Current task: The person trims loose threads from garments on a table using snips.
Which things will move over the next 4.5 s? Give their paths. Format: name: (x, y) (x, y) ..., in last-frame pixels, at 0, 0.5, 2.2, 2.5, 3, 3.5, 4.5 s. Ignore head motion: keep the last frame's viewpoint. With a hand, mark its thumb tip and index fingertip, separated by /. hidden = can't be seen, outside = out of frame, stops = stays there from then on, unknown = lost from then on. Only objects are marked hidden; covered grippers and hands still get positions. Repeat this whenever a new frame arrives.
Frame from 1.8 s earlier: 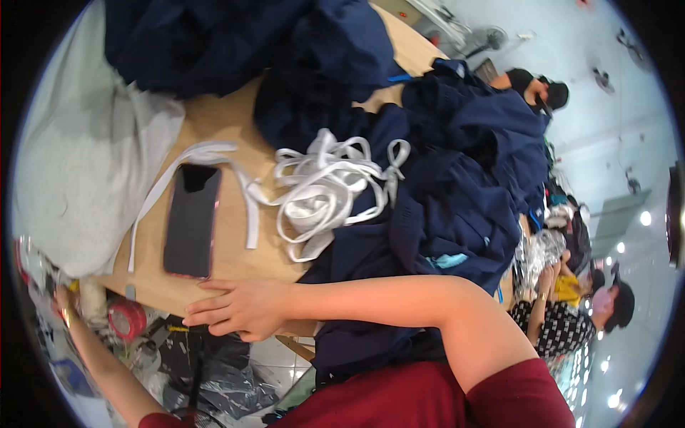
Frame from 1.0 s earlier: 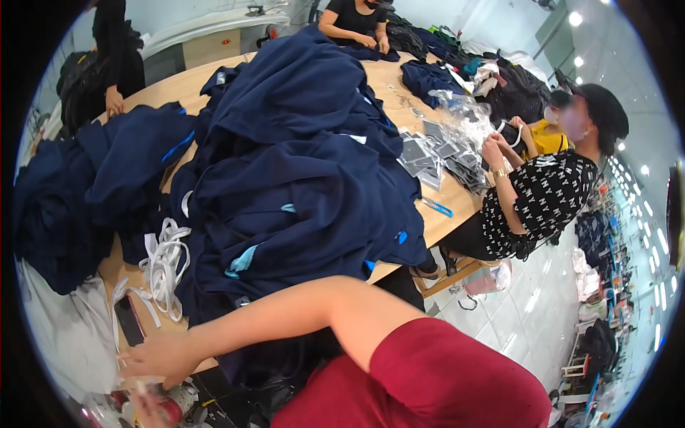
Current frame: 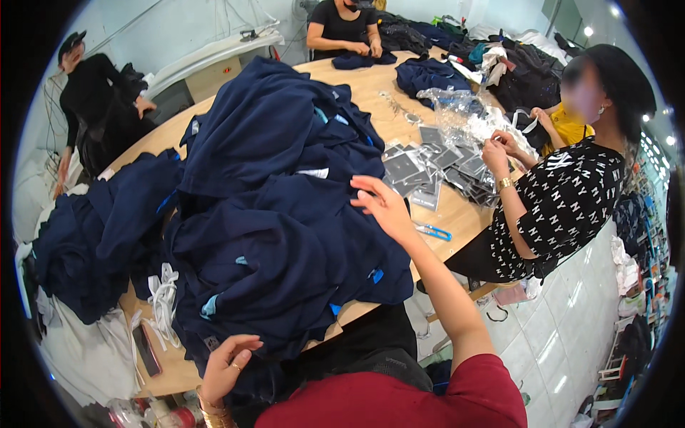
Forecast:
blue thread snips: (431, 230) hidden (267, 341) (294, 333) (295, 327) (296, 329) (299, 323)
navy garment with light blue trim: (257, 270) (257, 270) (271, 272) (275, 276) stops
left hand: (249, 352)/(254, 339) (208, 350)/(214, 344) (233, 333)/(242, 323) (259, 333)/(259, 323) (269, 335)/(270, 328) stops
right hand: (362, 190)/(358, 176) (429, 215)/(430, 206) (263, 334)/(254, 327) (288, 331)/(279, 322) (294, 342)/(296, 319) (293, 341)/(297, 323) (290, 329)/(290, 314)

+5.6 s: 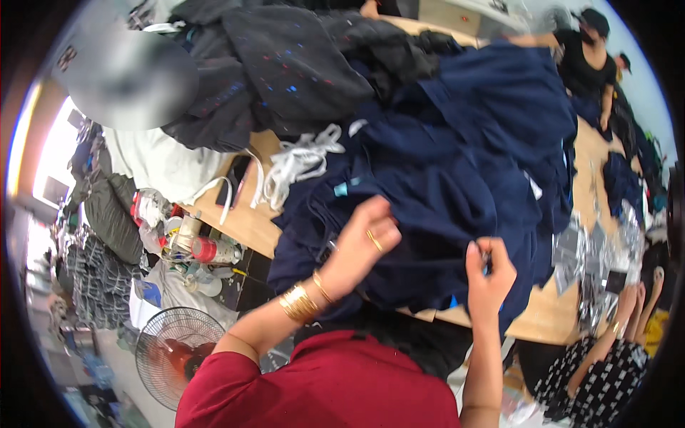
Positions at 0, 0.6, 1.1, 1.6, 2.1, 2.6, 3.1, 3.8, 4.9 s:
blue thread snips: (487, 260) (460, 273) (468, 287) (457, 287) (491, 302) (426, 97) hidden hidden hidden
navy garment with light blue trim: (423, 219) (423, 211) (413, 220) (406, 216) (420, 179) stops
left hand: (396, 234)/(392, 207) (430, 276)/(431, 259) (430, 295)/(436, 275) (389, 282)/(395, 270) (290, 2)/outside (337, 10)/(331, 19) (309, 111)/(311, 114) (362, 105)/(369, 105) (434, 22)/(432, 25)
right hand: (470, 245)/(477, 251) (437, 276)/(447, 268) (449, 285)/(457, 280) (449, 288)/(451, 280) (482, 292)/(476, 283) (429, 101)/(425, 84) (445, 53)/(443, 46) (422, 53)/(425, 34) (440, 12)/(443, 12)

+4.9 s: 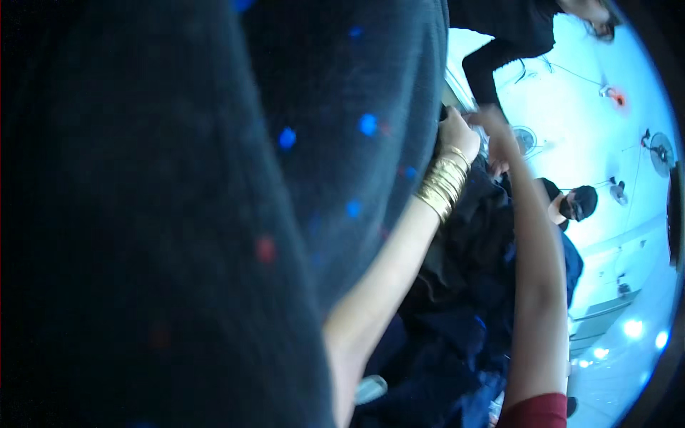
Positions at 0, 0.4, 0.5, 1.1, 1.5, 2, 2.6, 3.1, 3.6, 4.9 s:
blue thread snips: hidden (491, 255) (491, 255) (476, 247) (477, 258) (602, 375) hidden hidden hidden hidden
left hand: (456, 123)/(445, 121) (437, 118)/(435, 120) (442, 114)/(441, 117) (427, 107)/(429, 109) (564, 234)/(558, 228) outside outside outside outside outside
right hand: (456, 103)/(457, 104) (462, 131)/(454, 121) (506, 115)/(497, 103) (459, 259)/(474, 248) (465, 263)/(468, 259) (593, 356)/(604, 349) (580, 395)/(591, 390) (581, 394)/(591, 390) (578, 396)/(586, 393) (572, 393)/(578, 393)

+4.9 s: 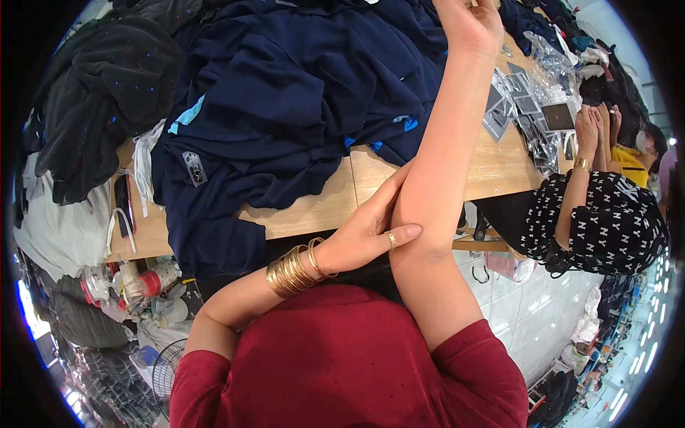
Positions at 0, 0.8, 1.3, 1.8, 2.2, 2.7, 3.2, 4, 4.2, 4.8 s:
blue thread snips: hidden (493, 23) (506, 88) (495, 93) hidden hidden hidden (465, 75) (438, 100) (462, 139)
left hand: (424, 234)/(415, 160) (451, 219)/(437, 172) (447, 214)/(438, 195) (441, 208)/(436, 203) (443, 216)/(437, 213) (441, 206)/(431, 205) (414, 211)/(409, 207) (409, 221)/(405, 223) (392, 253)/(392, 248) (298, 169)/(306, 169)
right hand: outside (465, 34)/(473, 28) (488, 69)/(496, 64) (484, 94)/(490, 90) (480, 107)/(483, 101) (480, 99)/(479, 94) (458, 85)/(456, 77) (453, 78)/(453, 69) (449, 102)/(439, 100) (463, 129)/(471, 126)

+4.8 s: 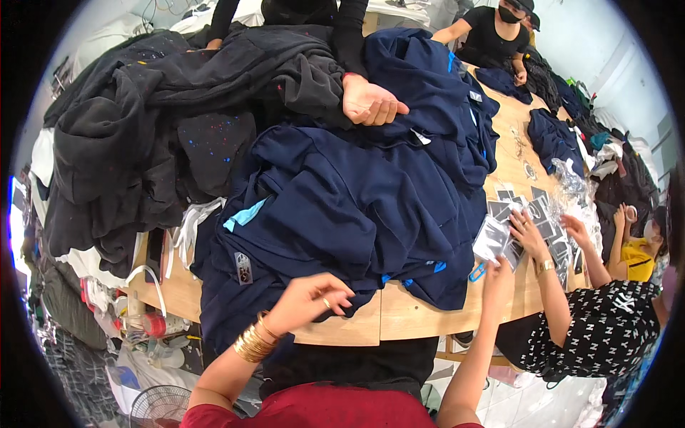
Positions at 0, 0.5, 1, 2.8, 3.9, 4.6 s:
blue thread snips: (481, 270) (472, 263) (472, 263) (474, 289) (499, 203) (464, 235)
navy garment with light blue trim: (321, 219) (326, 222) (332, 225) (322, 228) (358, 251) (308, 239)
left hand: (343, 292)/(348, 292) (349, 230)/(347, 223) (345, 231)/(344, 223) (348, 243)/(342, 228) (335, 242)/(333, 255) (236, 201)/(239, 196)
right hand: (482, 259)/(490, 256) (517, 92)/(531, 58) (529, 33)/(546, 10) (463, 286)/(467, 281) (476, 199)/(477, 204) (450, 226)/(444, 230)

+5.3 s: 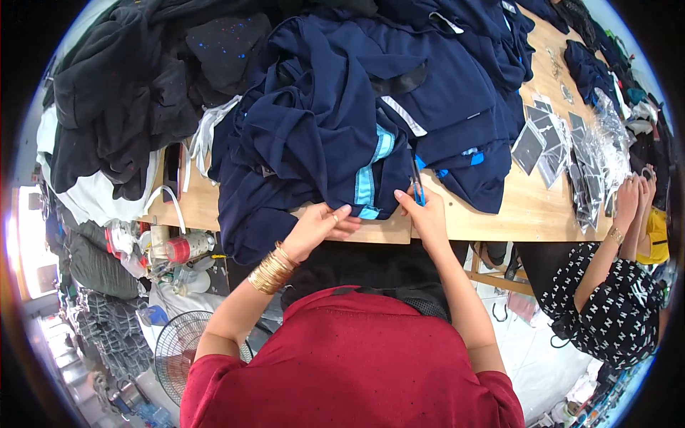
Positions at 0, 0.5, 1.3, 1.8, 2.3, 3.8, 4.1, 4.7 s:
blue thread snips: (417, 186) (452, 180) (529, 207) (523, 194) (552, 227) (537, 156) (531, 47) (553, 131)
navy garment with light blue trim: (326, 150) (323, 142) (342, 146) (350, 128) (362, 141) (383, 155) stops
left hand: (349, 210)/(352, 216) (314, 179)/(338, 166) (285, 157)/(300, 157) (275, 61)/(262, 54) (368, 69)/(362, 58) (462, 19)/(462, 15) outside outside/(473, 22)
right hand: (400, 192)/(404, 201) (423, 183)/(428, 189) (516, 205)/(519, 201) (518, 196)/(529, 189) (466, 72)/(461, 14) (557, 150)/(549, 151) (532, 51)/(538, 48) (538, 113)/(572, 112)

